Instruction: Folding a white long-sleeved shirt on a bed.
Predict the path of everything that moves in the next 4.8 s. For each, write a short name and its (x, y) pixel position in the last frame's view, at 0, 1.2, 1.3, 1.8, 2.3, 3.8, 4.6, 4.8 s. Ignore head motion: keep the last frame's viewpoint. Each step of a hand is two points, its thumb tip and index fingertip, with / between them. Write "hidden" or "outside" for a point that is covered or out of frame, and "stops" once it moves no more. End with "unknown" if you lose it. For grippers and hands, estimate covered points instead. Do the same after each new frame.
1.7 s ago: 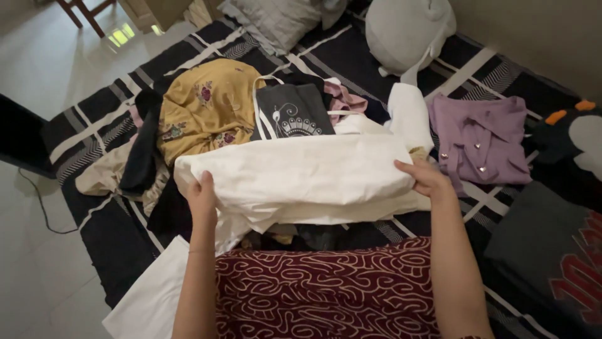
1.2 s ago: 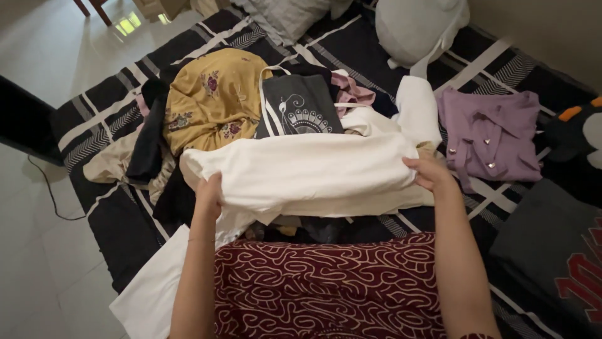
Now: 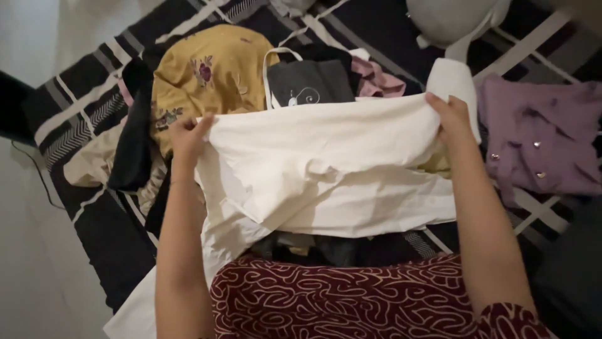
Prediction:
white long-sleeved shirt: (318, 168) (321, 165) (322, 167) (317, 165) (312, 167) (307, 159) (312, 163) (318, 161)
left hand: (208, 117)/(203, 132) (208, 120)/(202, 110) (207, 118)/(202, 109) (208, 113)/(208, 126) (196, 108)/(196, 112) (277, 138)/(262, 111) (326, 171)/(337, 151) (327, 173)/(340, 152)
right hand: (428, 97)/(427, 95) (424, 123)/(422, 124) (419, 128)/(420, 127) (426, 111)/(421, 110) (428, 108)/(424, 105) (359, 133)/(364, 107) (388, 161)/(379, 136) (399, 155)/(389, 128)

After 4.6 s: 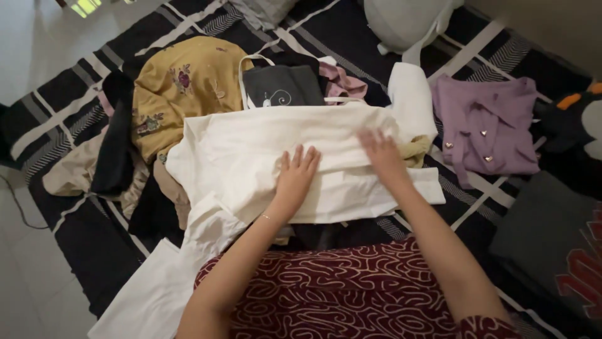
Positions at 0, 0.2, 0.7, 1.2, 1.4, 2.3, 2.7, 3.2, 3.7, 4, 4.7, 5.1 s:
white long-sleeved shirt: (293, 164) (299, 162) (295, 170) (299, 169) (298, 167) (265, 170) (257, 196) (296, 169) (312, 176) (308, 173) (311, 174) (304, 171)
left hand: (307, 171)/(317, 151) (309, 173)/(320, 151) (321, 149)/(312, 125) (256, 137)/(236, 119) (224, 146)/(214, 129) (177, 230)/(167, 223) (159, 196)/(171, 182) (252, 126)/(255, 140) (249, 149)/(242, 146) (245, 140)/(236, 138) (220, 131)/(214, 135) (234, 142)/(239, 157)
right hand: (365, 158)/(355, 135) (376, 153)/(364, 128) (328, 156)/(327, 145) (385, 140)/(396, 122) (368, 139)/(381, 112) (204, 273)/(187, 225) (228, 196)/(218, 175) (425, 69)/(410, 48) (455, 138)/(448, 128) (446, 152)/(443, 149) (451, 142)/(449, 139) (430, 144)/(461, 134)

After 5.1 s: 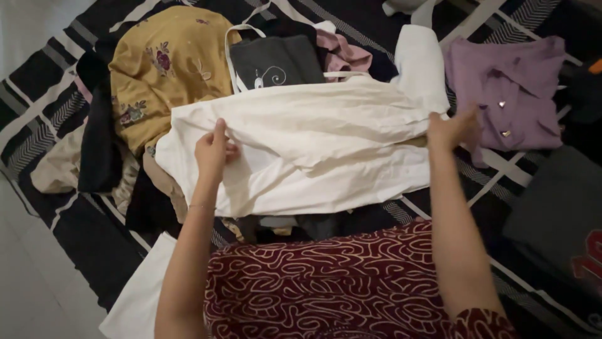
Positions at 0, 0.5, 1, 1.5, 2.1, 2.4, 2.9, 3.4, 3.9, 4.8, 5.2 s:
white long-sleeved shirt: (296, 149) (292, 154) (296, 153) (291, 149) (287, 141) (287, 143) (285, 140) (289, 134) (288, 143) stops
left hand: (219, 121)/(227, 136) (219, 127)/(221, 133) (280, 163)/(266, 144) (269, 71)/(259, 75) (292, 156)/(278, 157) (288, 158)/(277, 157) (282, 148)/(274, 150) (291, 163)/(281, 141) (292, 146)/(283, 141) (309, 203)/(323, 189) (302, 209)/(314, 195)
right hand: (431, 112)/(466, 99) (357, 146)/(357, 119) (361, 140)/(345, 120) (361, 77)/(366, 70) (361, 156)/(356, 142) (364, 169)/(362, 157) (365, 152)/(369, 137) (387, 146)/(391, 127) (370, 150)/(376, 134) (420, 131)/(428, 126) (414, 143)/(423, 135)

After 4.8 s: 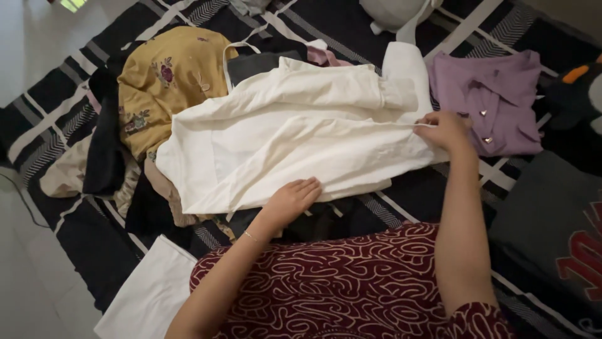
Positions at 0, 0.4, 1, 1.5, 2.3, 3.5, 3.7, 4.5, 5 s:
white long-sleeved shirt: (287, 141) (287, 140) (291, 138) (289, 134) (290, 140) (296, 145) (301, 145) (299, 150) (302, 150)
left hand: (306, 199)/(319, 185) (300, 205)/(311, 191) (311, 163)/(307, 136) (257, 84)/(241, 77) (260, 139)/(263, 125) (238, 110)/(228, 97) (224, 107)/(214, 110) (189, 120)/(190, 127) (181, 112)/(189, 112)
right hand: (413, 131)/(421, 127) (409, 143)/(417, 136) (329, 143)/(332, 115) (361, 75)/(355, 54) (362, 131)/(370, 122) (389, 107)/(388, 94) (395, 103)/(396, 101) (398, 110)/(404, 112) (410, 115)/(424, 106)

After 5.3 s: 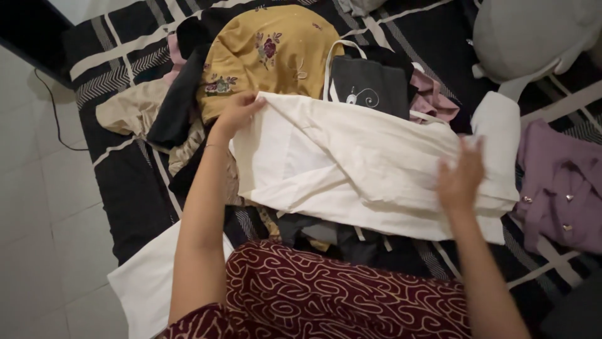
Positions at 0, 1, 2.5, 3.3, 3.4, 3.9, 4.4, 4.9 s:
left hand: (263, 97)/(266, 100) (339, 131)/(343, 116) (336, 131)/(333, 127) (333, 130)/(330, 125) (334, 129)/(332, 122) (363, 167)/(357, 132) (300, 123)/(284, 102) (278, 118)/(263, 99)
right hand: (443, 160)/(466, 138) (360, 184)/(364, 156) (364, 195)/(361, 190) (350, 196)/(345, 173) (350, 202)/(346, 172) (401, 156)/(415, 133) (416, 155)/(428, 135) (473, 169)/(491, 159)

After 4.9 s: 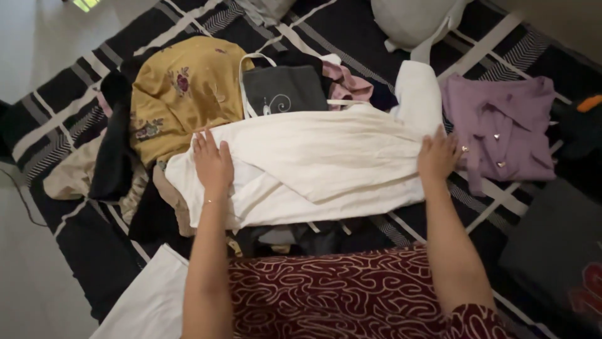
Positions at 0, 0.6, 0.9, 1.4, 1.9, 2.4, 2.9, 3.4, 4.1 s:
left hand: (224, 143)/(204, 129) (305, 141)/(290, 119) (301, 148)/(286, 125) (335, 165)/(329, 141) (326, 189)/(320, 162) (323, 186)/(311, 160) (325, 155)/(318, 130) (319, 159)/(312, 135) (202, 183)/(204, 188)
right hand: (425, 137)/(439, 122) (434, 147)/(442, 151) (426, 144)/(435, 149) (413, 144)/(430, 152) (411, 137)/(438, 124) (342, 149)/(347, 124) (365, 125)/(368, 119) (365, 134)/(374, 118) (257, 172)/(264, 144)

